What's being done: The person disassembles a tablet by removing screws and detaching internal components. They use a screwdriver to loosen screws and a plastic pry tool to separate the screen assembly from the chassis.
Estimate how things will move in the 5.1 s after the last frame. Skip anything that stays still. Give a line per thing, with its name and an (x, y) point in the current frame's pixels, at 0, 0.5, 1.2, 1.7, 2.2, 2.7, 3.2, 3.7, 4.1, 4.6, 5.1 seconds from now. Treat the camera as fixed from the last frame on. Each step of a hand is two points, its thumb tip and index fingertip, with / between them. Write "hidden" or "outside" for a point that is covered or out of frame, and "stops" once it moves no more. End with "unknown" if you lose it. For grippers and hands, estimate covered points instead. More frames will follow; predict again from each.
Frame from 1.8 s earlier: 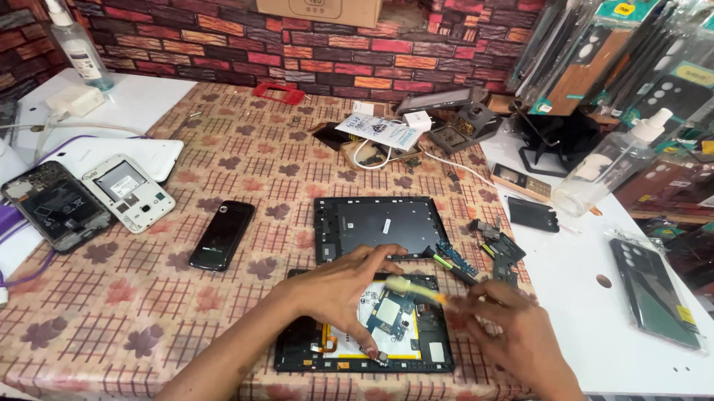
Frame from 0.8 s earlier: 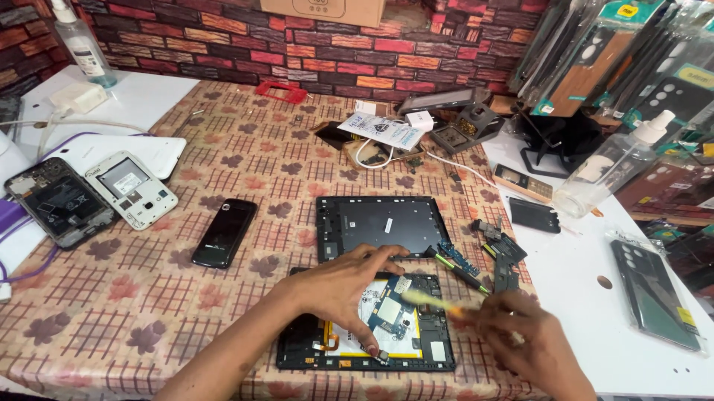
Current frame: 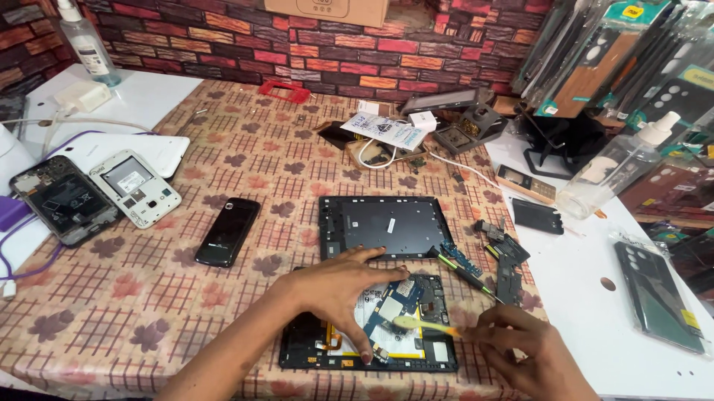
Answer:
yellow toothbrush: (455, 332) (449, 335) (430, 327) (424, 354) (432, 362) (517, 252) (507, 256) (495, 262) stops
blue tablet motherboard: (394, 307) (392, 308) (390, 306) (390, 306) (388, 308) (384, 304) (388, 270) (354, 247) (337, 269) (303, 296) (298, 303)
left hand: (359, 365)/(401, 274) (360, 365)/(400, 276) (347, 359)/(401, 275) (368, 344)/(399, 277) (376, 336)/(400, 279) (388, 300)/(391, 255) (371, 243)/(385, 233) (338, 233)/(348, 221) (329, 214)/(345, 223) (321, 258)/(325, 248) (306, 263)/(315, 255)
right hand: (482, 349)/(464, 328) (477, 355)/(459, 334) (455, 349)/(436, 325) (444, 366)/(433, 359) (463, 378)/(445, 363) (534, 270)/(527, 255) (434, 259)/(416, 241) (359, 246)/(362, 212) (345, 267)/(358, 223) (330, 284)/(340, 243) (329, 297)/(332, 274)

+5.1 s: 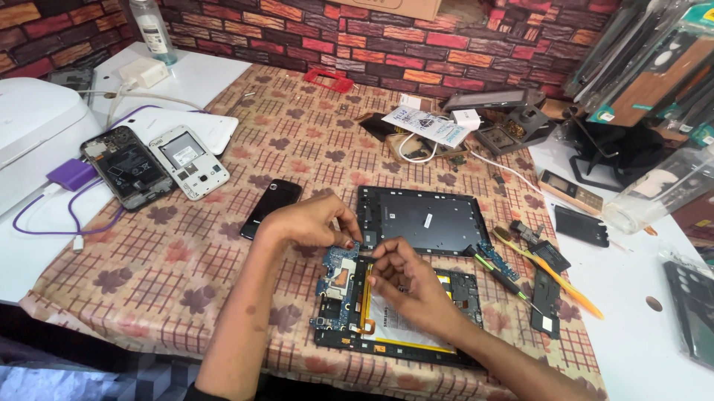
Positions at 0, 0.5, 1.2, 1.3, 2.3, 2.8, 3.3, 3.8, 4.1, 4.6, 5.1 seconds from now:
blue tablet motherboard: (337, 285) (338, 295) (337, 299) stops
left hand: (348, 248)/(357, 241) (348, 257)/(355, 252) (347, 258)/(356, 252) (349, 259)/(358, 252) (353, 266)/(361, 259) (346, 261)/(354, 254) (345, 255)/(357, 252) (352, 268)/(357, 255) (352, 266)/(357, 256) (349, 259)/(355, 253) (356, 258)/(355, 251)
right hand: (370, 282)/(374, 260) (373, 278)/(375, 259) (373, 279)/(373, 261) (373, 279)/(373, 260) (371, 284)/(371, 263) (369, 287)/(367, 266) (369, 287)/(366, 268) (380, 304)/(359, 297) (380, 308)/(359, 304) (379, 316)/(358, 302) (399, 300)/(361, 295)

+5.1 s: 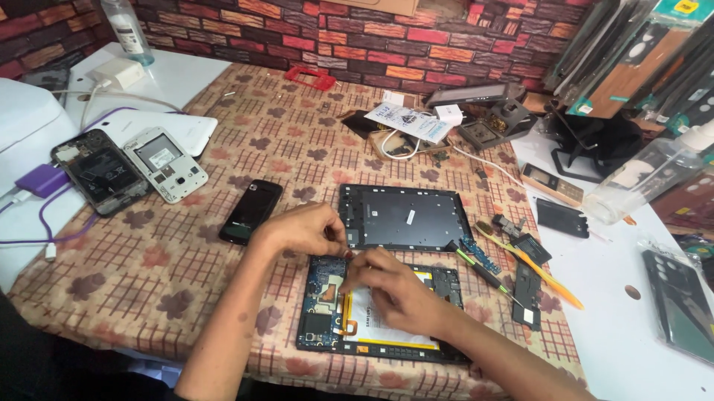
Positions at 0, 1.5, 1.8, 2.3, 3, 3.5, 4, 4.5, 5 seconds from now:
yellow toothbrush: (527, 260) (527, 260) (527, 260) (527, 260) (521, 242) stops
small metal card-slot board: (508, 226) (508, 226) (508, 226) (508, 226) (508, 226) (508, 226) (515, 230) (495, 214) (347, 311)
left hand: (339, 256)/(339, 249) (341, 243)/(342, 236) (348, 231)/(347, 220) (345, 228)/(343, 220) (333, 235)/(336, 228) (327, 217)/(334, 220) (331, 211)/(337, 210) (351, 219)/(356, 218) (330, 267)/(336, 251)
right hand: (383, 297)/(343, 293) (429, 249)/(412, 238) (524, 275)/(511, 247) (534, 271)/(509, 250) (508, 249)/(499, 237) (534, 234)/(525, 223) (516, 239)/(517, 220) (489, 234)/(495, 206) (346, 334)/(342, 304)

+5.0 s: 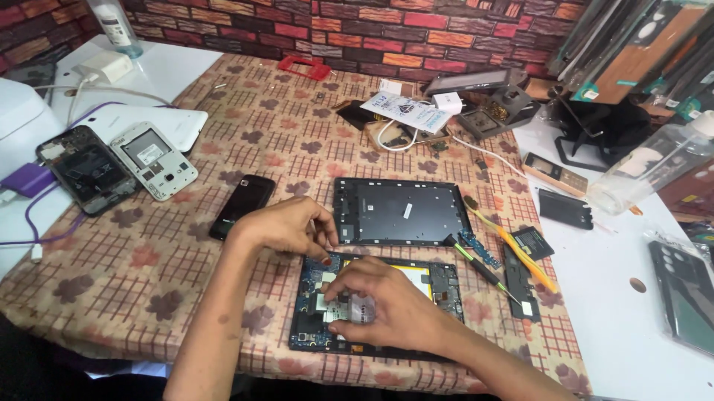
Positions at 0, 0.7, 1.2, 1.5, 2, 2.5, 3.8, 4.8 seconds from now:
green and black screwdriver: (479, 265) (479, 265) (479, 265) (479, 265) (479, 265) (479, 265) (479, 265) (456, 198)
open tablet chassis with battery: (378, 305) (378, 305) (378, 305) (378, 305) (378, 305) (378, 305) (378, 305) (400, 305)
small metal card-slot board: (336, 309) (308, 323) (308, 324) (309, 326) (313, 326) (342, 324) stops
left hand: (321, 262)/(327, 245) (325, 256)/(324, 245) (324, 257)/(323, 246) (326, 257)/(324, 247) (326, 265)/(324, 250) (323, 286)/(324, 246) (331, 293)/(327, 249) (346, 278)/(340, 251)
right hand: (336, 332)/(332, 301) (323, 352)/(321, 326) (323, 354)/(321, 335) (322, 355)/(326, 338) (342, 370)/(320, 333) (340, 367)/(323, 329) (513, 244)/(505, 233) (450, 211)/(471, 161)

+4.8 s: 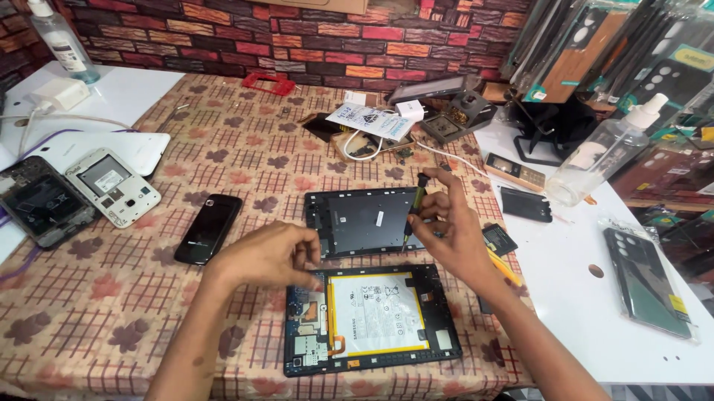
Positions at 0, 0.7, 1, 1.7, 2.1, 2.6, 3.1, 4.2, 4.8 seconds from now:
green and black screwdriver: (415, 208) (414, 213) (425, 209) (349, 199) (350, 205) (361, 200) (367, 197) (361, 202) (361, 201)
left hand: (315, 296)/(308, 269) (312, 325)/(329, 274) (331, 299)/(327, 264) (296, 250)/(306, 241) (290, 250)/(302, 247) (323, 257)/(328, 239) (325, 248)/(328, 241) stops
right hand: (413, 221)/(427, 172) (411, 233)/(429, 185) (420, 220)/(447, 179) (348, 217)/(365, 170) (345, 224)/(363, 179) (354, 215)/(384, 169) (359, 213)/(394, 166) (354, 221)/(385, 173) (355, 222)/(385, 173)

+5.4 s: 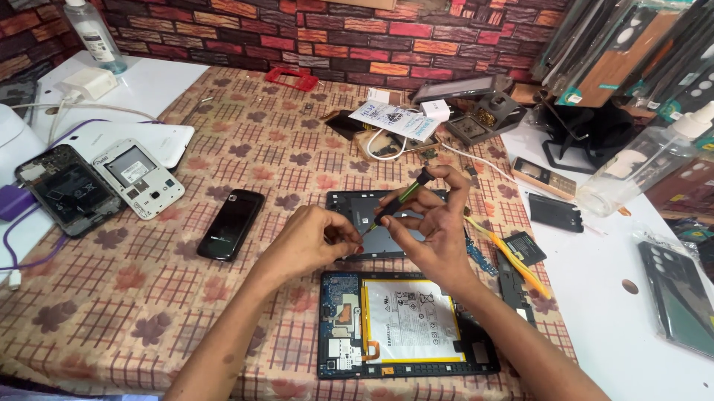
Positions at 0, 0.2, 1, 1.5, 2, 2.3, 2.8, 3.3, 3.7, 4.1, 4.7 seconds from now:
green and black screwdriver: (398, 200) (400, 201) (398, 202) (346, 231) (339, 236) (331, 239) (346, 239) (339, 239) (344, 239) (353, 238) (346, 231)
left hand: (355, 252)/(357, 244) (353, 251)/(356, 243) (355, 252)/(356, 244) (309, 279)/(316, 268) (313, 279)/(314, 269) (311, 277)/(316, 269) (312, 277)/(314, 267) (315, 277)/(305, 266) (318, 278)/(316, 265) stops
right hand: (389, 221)/(425, 173) (392, 221)/(428, 172) (388, 223)/(425, 175) (342, 251)/(361, 197) (339, 255)/(351, 203) (334, 258)/(339, 207) (335, 244)/(352, 211) (342, 250)/(349, 216) (331, 252)/(349, 215) (340, 249)/(365, 209) (350, 247)/(366, 199)

